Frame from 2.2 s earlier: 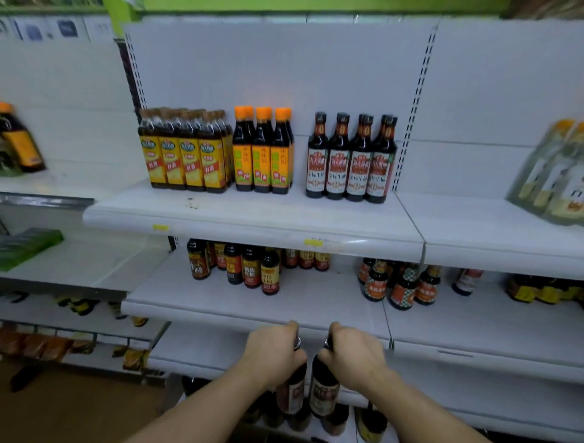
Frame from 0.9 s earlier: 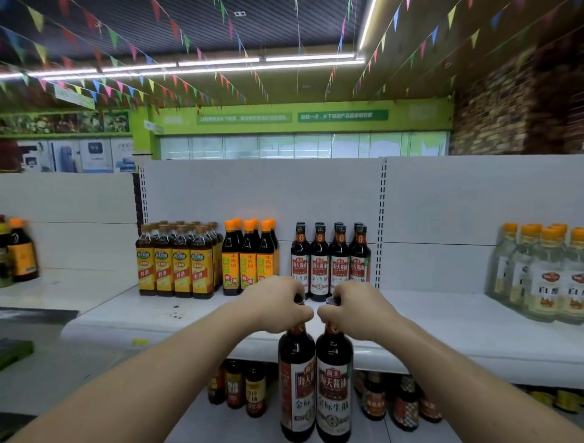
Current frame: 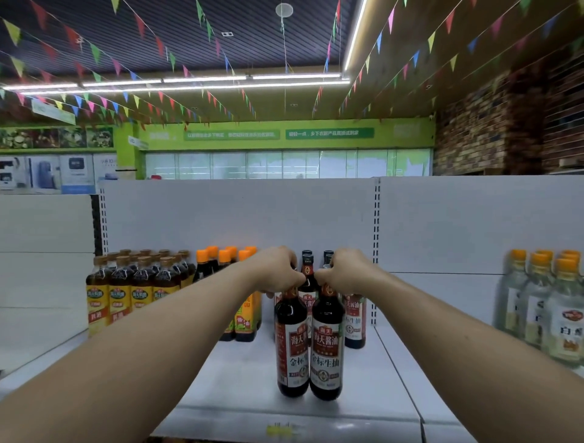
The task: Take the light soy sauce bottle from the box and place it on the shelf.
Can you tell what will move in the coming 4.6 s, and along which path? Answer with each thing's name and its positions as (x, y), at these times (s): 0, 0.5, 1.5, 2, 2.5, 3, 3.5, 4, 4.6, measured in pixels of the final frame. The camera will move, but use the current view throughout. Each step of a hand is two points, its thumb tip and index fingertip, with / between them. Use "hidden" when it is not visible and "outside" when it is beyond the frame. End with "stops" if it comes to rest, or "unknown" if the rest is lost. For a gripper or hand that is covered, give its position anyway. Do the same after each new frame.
light soy sauce bottle with red and white label: (292, 336) (287, 339) (288, 334) (282, 321) (284, 315) stops
light soy sauce bottle with red and white label: (327, 339) (319, 343) (321, 336) (314, 323) (313, 317) (313, 314) stops
left hand: (299, 275)/(291, 276) (295, 280)/(291, 279) (305, 373)/(282, 349) (292, 357)/(281, 338) (293, 347)/(286, 332) (295, 347)/(287, 333) (276, 356)/(270, 341) (241, 418)/(241, 387) outside
right hand: (317, 275)/(331, 283) (310, 280)/(322, 287) (296, 371)/(322, 355) (299, 355)/(313, 337) (298, 346)/(310, 331) (296, 347)/(313, 336) (299, 360)/(309, 354) (282, 409)/(301, 408) outside

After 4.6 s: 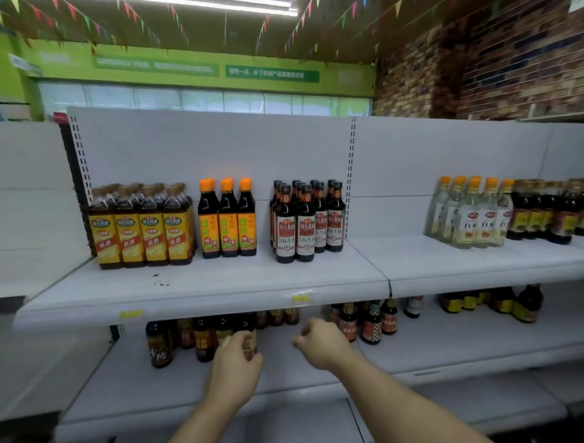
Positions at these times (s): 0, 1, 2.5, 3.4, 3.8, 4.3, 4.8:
left hand: (258, 355)/(253, 337) outside outside outside outside outside outside
right hand: (292, 339)/(304, 340) outside outside outside outside outside outside/(353, 442)

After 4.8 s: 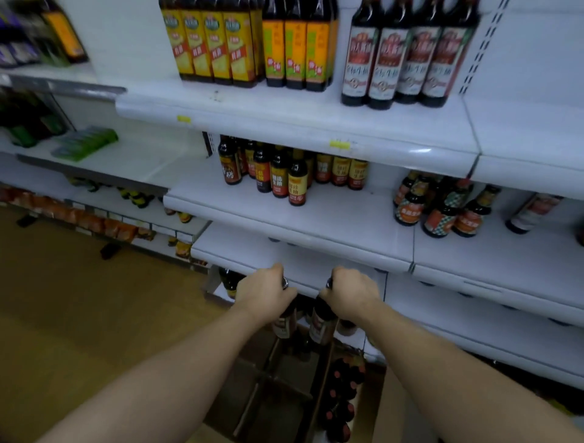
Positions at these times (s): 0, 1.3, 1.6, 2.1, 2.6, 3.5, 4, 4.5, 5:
light soy sauce bottle with red and white label: (285, 318) (350, 168) (378, 124) (418, 62) (429, 54) (437, 51) (429, 62) (431, 53) (426, 55)
light soy sauce bottle with red and white label: (322, 318) (410, 173) (441, 138) (467, 78) (480, 68) (473, 71) (467, 73) (460, 67) (453, 62)
left hand: (291, 284)/(279, 281) (376, 102)/(356, 100) (419, 37)/(388, 40) outside outside (457, 20)/(422, 24) (434, 107)/(407, 100) (437, 95)/(414, 91) (428, 99)/(405, 95)
right hand: (322, 286)/(336, 285) (428, 91)/(452, 98) (466, 24)/(486, 35) outside outside (481, 37)/(523, 22) (442, 100)/(476, 87) (441, 91)/(468, 79) (434, 89)/(455, 78)

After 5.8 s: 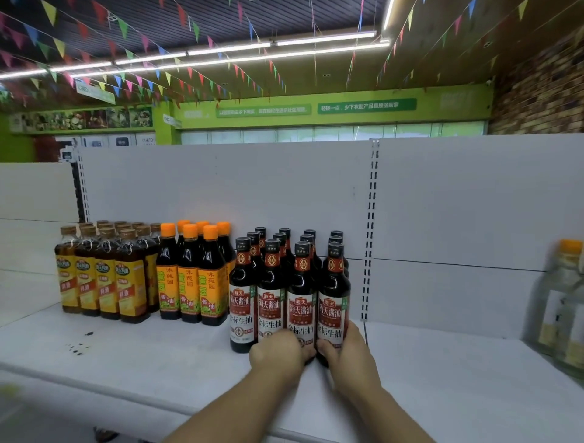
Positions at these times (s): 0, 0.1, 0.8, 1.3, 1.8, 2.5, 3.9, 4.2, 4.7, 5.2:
light soy sauce bottle with red and white label: (302, 304) (301, 304) (289, 311) stops
left hand: (314, 345)/(290, 342) (314, 345)/(292, 343) (263, 348)/(251, 346) (153, 399)/(147, 377) outside outside outside outside outside outside
right hand: (319, 341)/(332, 326) (320, 342)/(330, 325) (308, 366)/(320, 370) (205, 410)/(234, 394) outside outside outside outside outside outside

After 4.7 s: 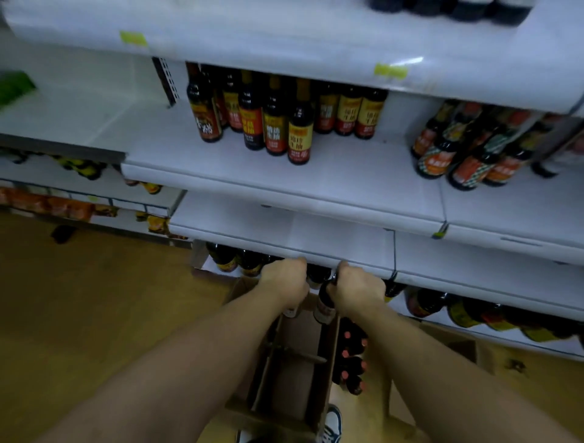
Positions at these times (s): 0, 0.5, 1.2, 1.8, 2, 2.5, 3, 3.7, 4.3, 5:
light soy sauce bottle with red and white label: (291, 301) (300, 282) (312, 146) outside outside outside outside outside outside outside
light soy sauce bottle with red and white label: (326, 302) (352, 289) (394, 165) outside outside outside outside outside outside outside
left hand: (304, 280)/(299, 270) (322, 232)/(313, 225) (377, 15)/(343, 15) outside outside outside outside outside outside outside
right hand: (332, 280)/(341, 274) (350, 237)/(370, 235) (399, 38)/(441, 54) outside outside outside outside outside outside outside

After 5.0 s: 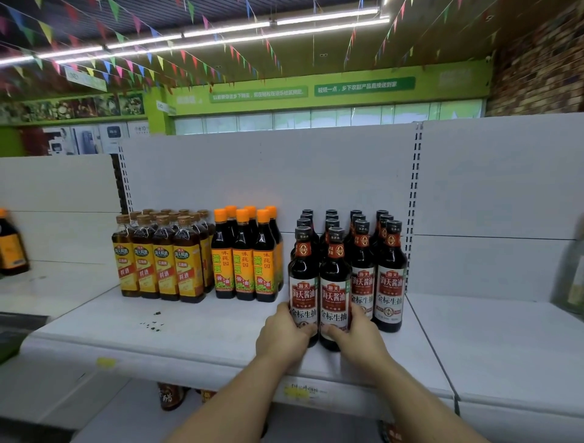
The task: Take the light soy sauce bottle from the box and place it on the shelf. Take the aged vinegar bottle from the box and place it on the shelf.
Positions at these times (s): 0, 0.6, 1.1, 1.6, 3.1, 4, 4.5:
left hand: (316, 324)/(298, 308) (316, 322)/(301, 307) (300, 337)/(278, 322) (254, 439)/(241, 397) outside outside outside
right hand: (324, 328)/(335, 306) (325, 321)/(335, 302) (329, 336)/(341, 320) (296, 419)/(318, 395) outside outside outside

